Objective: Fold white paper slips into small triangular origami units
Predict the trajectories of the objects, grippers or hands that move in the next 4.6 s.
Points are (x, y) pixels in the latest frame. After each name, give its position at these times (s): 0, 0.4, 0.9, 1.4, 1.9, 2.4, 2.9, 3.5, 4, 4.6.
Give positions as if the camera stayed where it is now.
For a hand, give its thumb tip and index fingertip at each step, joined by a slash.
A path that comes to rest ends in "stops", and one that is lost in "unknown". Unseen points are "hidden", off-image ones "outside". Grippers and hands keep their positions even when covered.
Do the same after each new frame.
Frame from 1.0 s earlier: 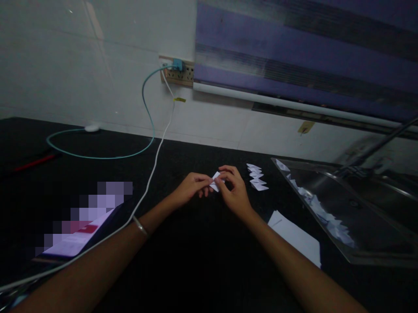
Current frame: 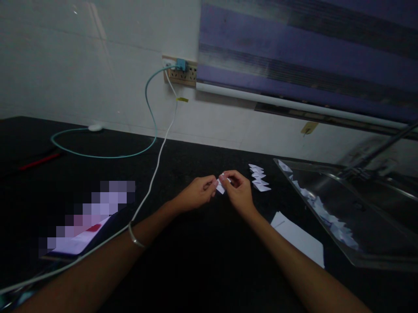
small white folded paper slip: (221, 186) (221, 186) (221, 185) (222, 184) (222, 180) (222, 181) (217, 179) (216, 182) (218, 182) (212, 182)
left hand: (220, 182)/(214, 193) (219, 184)/(215, 194) (219, 182)/(214, 193) (220, 183)/(215, 193) (219, 180)/(217, 193) (219, 181)/(218, 195) (213, 169)/(209, 191) (216, 176)/(213, 186) (216, 178)/(212, 187) (213, 174)/(212, 183)
right hand: (220, 177)/(223, 178) (220, 177)/(227, 177) (219, 176)/(221, 182) (220, 175)/(225, 187) (218, 178)/(218, 184) (219, 178)/(219, 186) (220, 177)/(218, 189) (217, 180)/(218, 173) (221, 178)/(219, 177) (219, 187)/(211, 182)

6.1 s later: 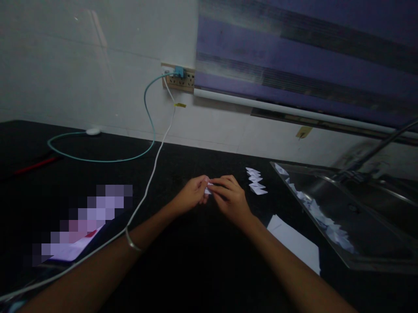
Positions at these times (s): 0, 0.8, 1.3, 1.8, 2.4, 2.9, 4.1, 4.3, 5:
small white folded paper slip: (208, 189) (210, 190) (212, 185) (213, 196) (213, 189) (212, 185) (211, 188) (211, 188) (213, 178)
left hand: (211, 178)/(209, 190) (209, 183)/(209, 193) (212, 183)/(211, 193) (216, 182)/(209, 193) (211, 176)/(211, 183) (211, 180)/(214, 183) (213, 182)/(213, 185) (212, 182)/(209, 185) (214, 184)/(209, 194)
right hand: (214, 192)/(205, 187) (211, 188)/(213, 195) (212, 184)/(214, 193) (213, 192)/(217, 201) (215, 185)/(215, 192) (214, 184)/(214, 181) (212, 187)/(209, 184) (213, 186)/(214, 186) (217, 182)/(219, 173)

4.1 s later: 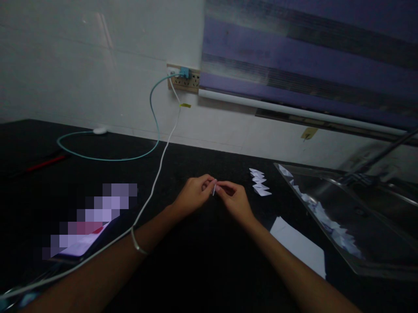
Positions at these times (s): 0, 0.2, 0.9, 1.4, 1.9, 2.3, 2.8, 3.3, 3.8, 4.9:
small white folded paper slip: (214, 189) (214, 188) (216, 178) (213, 180) (212, 180) (212, 180) (213, 182) (213, 179) (215, 185) (213, 183)
left hand: (216, 183)/(217, 185) (216, 182)/(213, 186) (218, 185)/(213, 194) (217, 186)/(213, 197) (216, 185)/(213, 195) (216, 185)/(212, 195) (217, 186)/(212, 198) (218, 183)/(213, 194) (217, 183)/(211, 197) (216, 178)/(213, 187)
right hand: (215, 187)/(213, 185) (217, 186)/(217, 186) (221, 182)/(223, 173) (219, 187)/(215, 176) (222, 186)/(216, 177) (222, 187)/(216, 178) (222, 187)/(217, 187) (220, 191)/(212, 186) (222, 180)/(223, 181) (217, 183)/(219, 191)

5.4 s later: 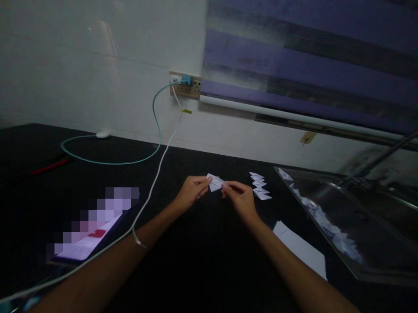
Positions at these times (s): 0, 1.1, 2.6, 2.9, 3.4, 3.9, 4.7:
left hand: (214, 177)/(207, 193) (216, 182)/(217, 180) (216, 181)/(214, 178) (223, 187)/(218, 187) (220, 182)/(222, 191) (214, 175)/(218, 187) (212, 187)/(211, 183)
right hand: (222, 185)/(222, 186) (225, 182)/(224, 182) (224, 184)/(227, 182) (222, 185)/(230, 185) (225, 185)/(228, 184) (223, 185)/(223, 185) (216, 193)/(215, 191)

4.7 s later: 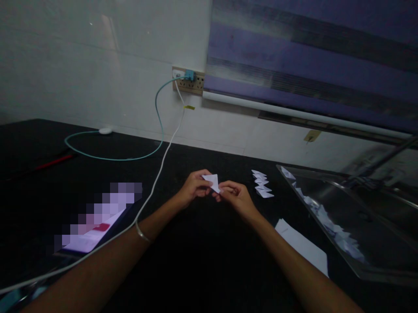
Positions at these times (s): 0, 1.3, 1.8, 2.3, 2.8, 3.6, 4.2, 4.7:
small white folded paper slip: (212, 182) (217, 180) (211, 175) (213, 174) (217, 178) (218, 187) (220, 190) (219, 193)
left hand: (214, 184)/(213, 181) (222, 182)/(217, 189) (216, 176)/(210, 188) (215, 175)/(211, 189) (219, 179)/(214, 190) (220, 184)/(222, 193) (222, 190)/(223, 197) (222, 186)/(220, 196)
right hand: (219, 190)/(218, 189) (223, 191)/(222, 196) (228, 180)/(224, 182) (221, 186)/(217, 184) (219, 188)/(219, 189) (225, 184)/(223, 188) stops

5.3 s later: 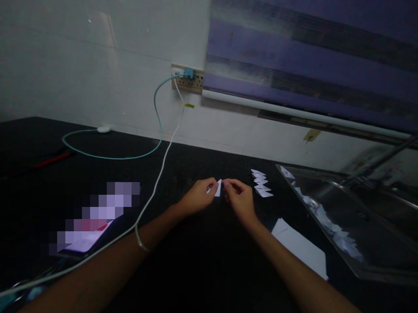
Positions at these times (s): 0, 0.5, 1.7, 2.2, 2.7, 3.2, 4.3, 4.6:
left hand: (219, 184)/(216, 193) (221, 186)/(217, 195) (223, 196)/(221, 188) (223, 188)/(218, 183) (223, 183)/(223, 183) (223, 185)/(225, 192) (223, 180)/(219, 199) (219, 177)/(219, 195)
right hand: (224, 182)/(221, 184) (221, 184)/(220, 186) (220, 185)/(217, 187) (221, 186)/(221, 181) (225, 187)/(222, 187) (227, 188)/(223, 179) (225, 190)/(218, 186) (224, 182)/(222, 188)

